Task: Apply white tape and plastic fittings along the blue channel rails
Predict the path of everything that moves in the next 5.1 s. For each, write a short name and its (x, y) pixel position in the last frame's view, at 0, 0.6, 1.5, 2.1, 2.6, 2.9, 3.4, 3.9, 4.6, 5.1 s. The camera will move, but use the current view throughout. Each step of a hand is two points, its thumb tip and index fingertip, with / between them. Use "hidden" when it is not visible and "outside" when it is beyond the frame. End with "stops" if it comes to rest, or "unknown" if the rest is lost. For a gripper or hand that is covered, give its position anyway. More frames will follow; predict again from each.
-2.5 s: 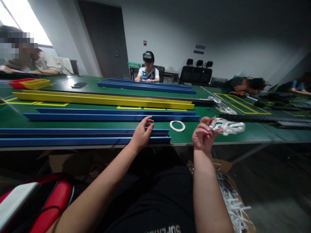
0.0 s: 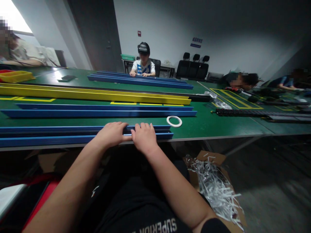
long blue channel rail: (75, 137) (89, 135) (87, 133) (108, 133) (104, 133) (105, 133) (116, 133) (122, 132) (124, 133) (147, 132)
left hand: (133, 136)/(130, 126) (155, 135)/(147, 129) (129, 136)/(123, 126) (166, 135)/(158, 126) (137, 137)/(131, 123) (132, 135)/(126, 125) (157, 136)/(147, 127) (159, 135)/(155, 125) (129, 136)/(123, 126) (163, 135)/(153, 127)
right hand: (132, 130)/(137, 128) (157, 125)/(158, 128) (136, 126)/(141, 127) (174, 123)/(174, 127) (156, 126)/(162, 127) (142, 129)/(151, 127) (169, 123)/(171, 127) (162, 123)/(164, 126) (146, 124)/(149, 127) (178, 122)/(178, 126)

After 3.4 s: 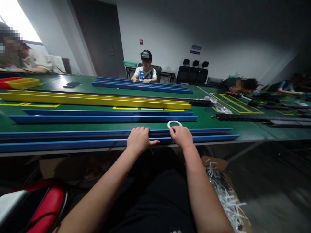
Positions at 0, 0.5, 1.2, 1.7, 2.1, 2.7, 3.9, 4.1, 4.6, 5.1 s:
long blue channel rail: (119, 139) (124, 138) (126, 139) (149, 138) (158, 137) (157, 137) (168, 137) (167, 138) (164, 139) (178, 144)
left hand: (158, 142)/(149, 133) (161, 140)/(156, 130) (131, 142)/(125, 131) (164, 140)/(155, 132) (163, 141)/(159, 130) (150, 140)/(141, 132) (152, 144)/(149, 131) (150, 145)/(149, 131) (149, 145)/(150, 134) (164, 154)/(166, 139)
right hand: (171, 129)/(172, 132) (163, 129)/(166, 132) (148, 130)/(150, 132) (179, 127)/(179, 132) (174, 127)/(174, 131) (161, 130)/(162, 130) (179, 141)/(176, 142) (181, 140)/(177, 140) (183, 137)/(184, 136) (207, 138)/(206, 135)

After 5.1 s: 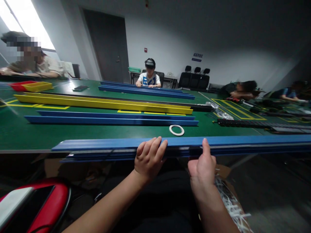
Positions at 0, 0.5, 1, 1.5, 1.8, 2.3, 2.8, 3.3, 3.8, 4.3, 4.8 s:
long blue channel rail: (179, 146) (194, 147) (210, 135) (222, 107) (224, 84) (183, 93) (160, 115) (155, 134) (147, 135) (145, 138) (144, 140)
left hand: (165, 155)/(168, 141) (176, 168)/(172, 150) (188, 176)/(177, 150) (191, 177)/(178, 147) (196, 180)/(185, 145) (182, 158)/(188, 151) (139, 130)/(136, 117) (137, 134)/(142, 123) (139, 141)/(140, 128) (142, 144)/(142, 130) (145, 144)/(142, 132)
right hand: (207, 141)/(206, 138) (224, 136)/(240, 132) (232, 117)/(290, 106) (212, 108)/(298, 60) (203, 94)/(260, 59) (183, 116)/(202, 87) (181, 139)/(184, 119) (180, 148)/(175, 131) (180, 144)/(177, 129) (175, 144)/(174, 130) (171, 143)/(171, 132)

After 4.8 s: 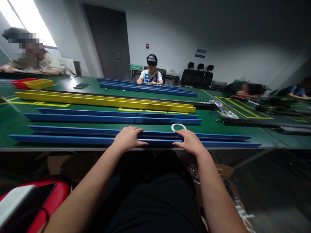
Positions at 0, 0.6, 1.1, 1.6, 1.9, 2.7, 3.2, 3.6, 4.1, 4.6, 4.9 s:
long blue channel rail: (146, 139) (156, 139) (163, 139) (164, 139) (174, 141) (190, 140) (197, 140) (213, 140) (216, 139) (218, 139) (224, 138)
left hand: (147, 144)/(143, 131) (169, 145)/(161, 134) (163, 143)/(157, 132) (149, 142)/(142, 132) (164, 144)/(154, 134) (159, 142)/(152, 133) (148, 144)/(138, 132) (171, 144)/(160, 136) (161, 143)/(156, 134) (157, 144)/(150, 133) (166, 143)/(159, 133)
right hand: (173, 143)/(174, 131) (189, 134)/(188, 134) (184, 133)/(183, 135) (160, 133)/(161, 134) (174, 134)/(173, 133) (185, 133)/(185, 134) (174, 134)/(172, 133) (194, 134)/(191, 133) (194, 131)/(192, 136) (181, 133)/(180, 136) (189, 133)/(187, 134)

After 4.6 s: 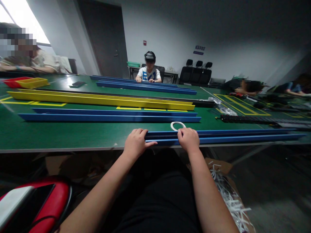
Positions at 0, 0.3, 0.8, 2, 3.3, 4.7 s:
long blue channel rail: (218, 137) (224, 136) stops
left hand: (156, 143)/(149, 132) (166, 141)/(158, 131) (157, 142)/(156, 130) (150, 143)/(149, 137) stops
right hand: (180, 131)/(179, 134) (189, 131)/(187, 132) (176, 133)/(174, 131) stops

